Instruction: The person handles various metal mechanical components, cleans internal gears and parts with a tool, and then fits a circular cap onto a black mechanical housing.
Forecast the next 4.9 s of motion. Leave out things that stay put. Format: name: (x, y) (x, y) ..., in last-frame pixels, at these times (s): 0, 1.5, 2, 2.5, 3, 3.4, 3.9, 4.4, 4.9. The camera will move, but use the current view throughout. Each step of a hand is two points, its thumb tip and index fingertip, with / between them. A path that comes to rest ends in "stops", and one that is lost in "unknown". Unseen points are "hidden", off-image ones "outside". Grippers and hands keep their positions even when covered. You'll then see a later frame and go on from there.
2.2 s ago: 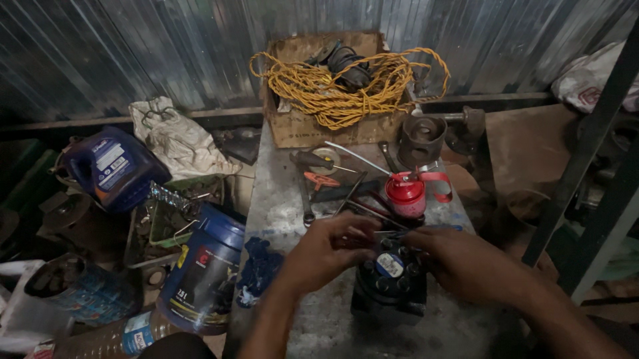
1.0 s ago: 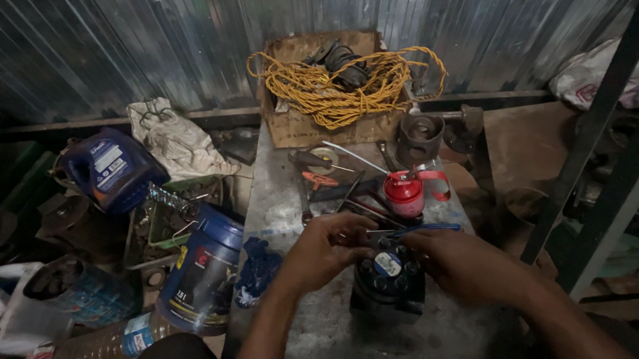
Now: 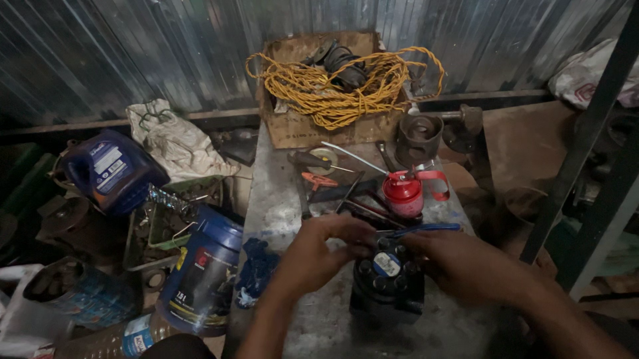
left hand: (369, 256)/(375, 231) (370, 254)/(376, 233) (370, 252)/(373, 234) (368, 268)/(369, 252) (367, 273)/(373, 254) (368, 274)/(374, 253) (368, 275)/(373, 251) (363, 278)/(377, 250) (362, 276)/(373, 247)

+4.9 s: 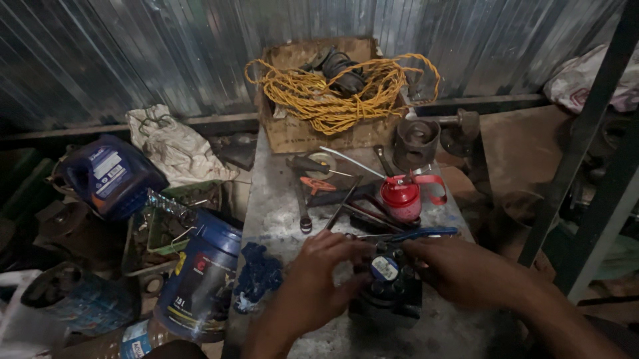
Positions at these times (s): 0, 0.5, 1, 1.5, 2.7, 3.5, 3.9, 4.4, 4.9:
left hand: (362, 281)/(373, 252) (356, 274)/(368, 246) (361, 280)/(375, 252) (366, 279)/(372, 237) (368, 283)/(374, 254) (366, 284)/(373, 255) (365, 284)/(373, 254) (368, 283)/(373, 243) (361, 281)/(369, 242)

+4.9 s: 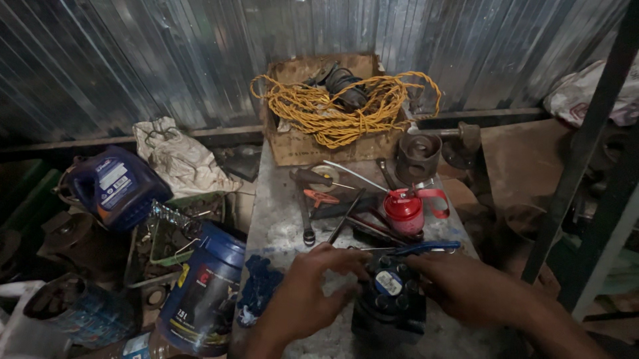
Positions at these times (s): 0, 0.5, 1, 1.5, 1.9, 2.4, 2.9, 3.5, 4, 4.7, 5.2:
left hand: (362, 293)/(370, 254) (368, 294)/(374, 261) (370, 293)/(376, 259) (368, 294)/(378, 261) (368, 292)/(375, 263) (367, 288)/(374, 261) (364, 290)/(370, 271) (368, 293)/(375, 269) (365, 293)/(376, 263) (369, 290)/(377, 267) (370, 292)/(378, 269)
right hand: (421, 292)/(402, 272) (424, 292)/(397, 261) (423, 294)/(397, 265) (423, 290)/(399, 270) (422, 289)/(397, 267) (425, 289)/(401, 270) (426, 290)/(400, 266) (423, 288)/(399, 263) (426, 288)/(401, 260) (423, 288)/(402, 259) (424, 291)/(398, 265)

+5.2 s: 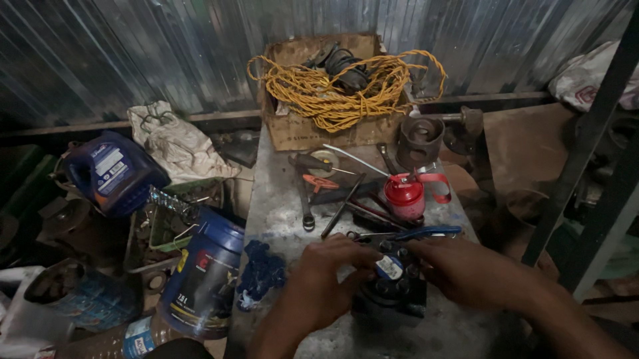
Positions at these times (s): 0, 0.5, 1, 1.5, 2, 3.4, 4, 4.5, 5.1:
left hand: (369, 277)/(378, 254) (370, 275)/(375, 240) (391, 296)/(391, 250) (388, 297)/(397, 253) (391, 298)/(397, 256) (385, 304)/(395, 259) (382, 300)/(397, 258) (382, 302)/(393, 254) (391, 302)/(394, 258)
right hand: (424, 276)/(398, 250) (422, 274)/(407, 259) (423, 272)/(400, 252) (425, 276)/(402, 254) (424, 273)/(403, 257) stops

